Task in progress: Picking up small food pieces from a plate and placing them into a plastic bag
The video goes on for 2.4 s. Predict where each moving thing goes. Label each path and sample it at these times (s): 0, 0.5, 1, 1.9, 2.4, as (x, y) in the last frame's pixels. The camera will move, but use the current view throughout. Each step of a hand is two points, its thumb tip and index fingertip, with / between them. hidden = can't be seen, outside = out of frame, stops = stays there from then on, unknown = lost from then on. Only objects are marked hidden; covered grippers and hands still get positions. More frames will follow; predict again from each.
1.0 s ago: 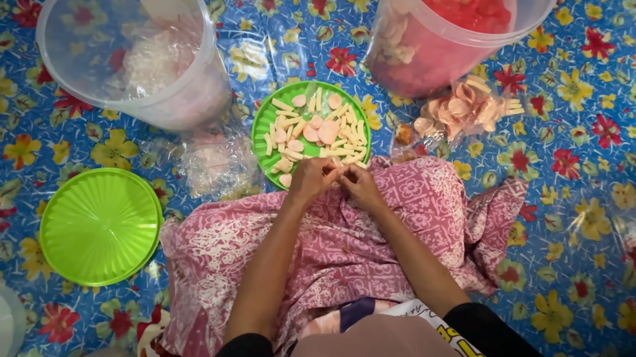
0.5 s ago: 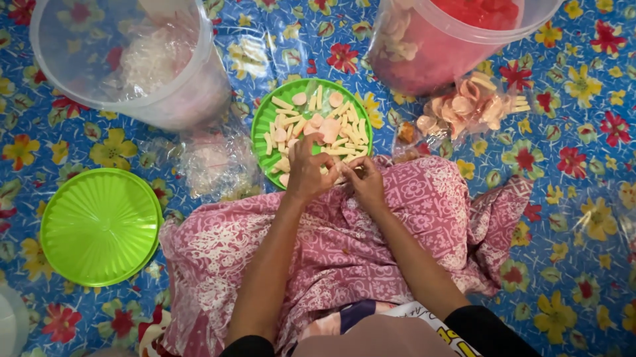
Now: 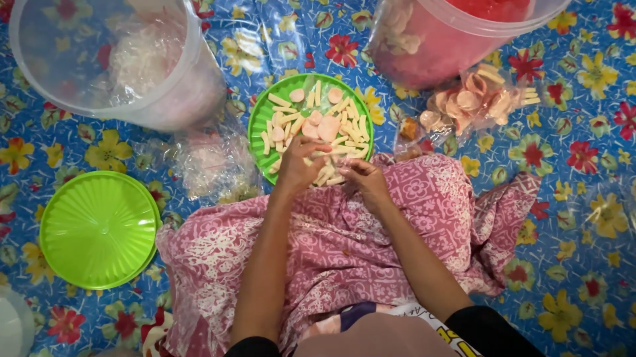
small clear plastic bag: (334, 164) (336, 164) (331, 167) (262, 134) (268, 128)
left hand: (325, 160)/(328, 149) (334, 171)/(335, 152) (329, 165)/(327, 158) (256, 129)/(247, 126) (262, 125)/(254, 121)
right hand: (340, 172)/(344, 165) (335, 173)/(336, 163) (341, 173)/(336, 163) (307, 157)/(302, 150) (298, 157)/(291, 150)

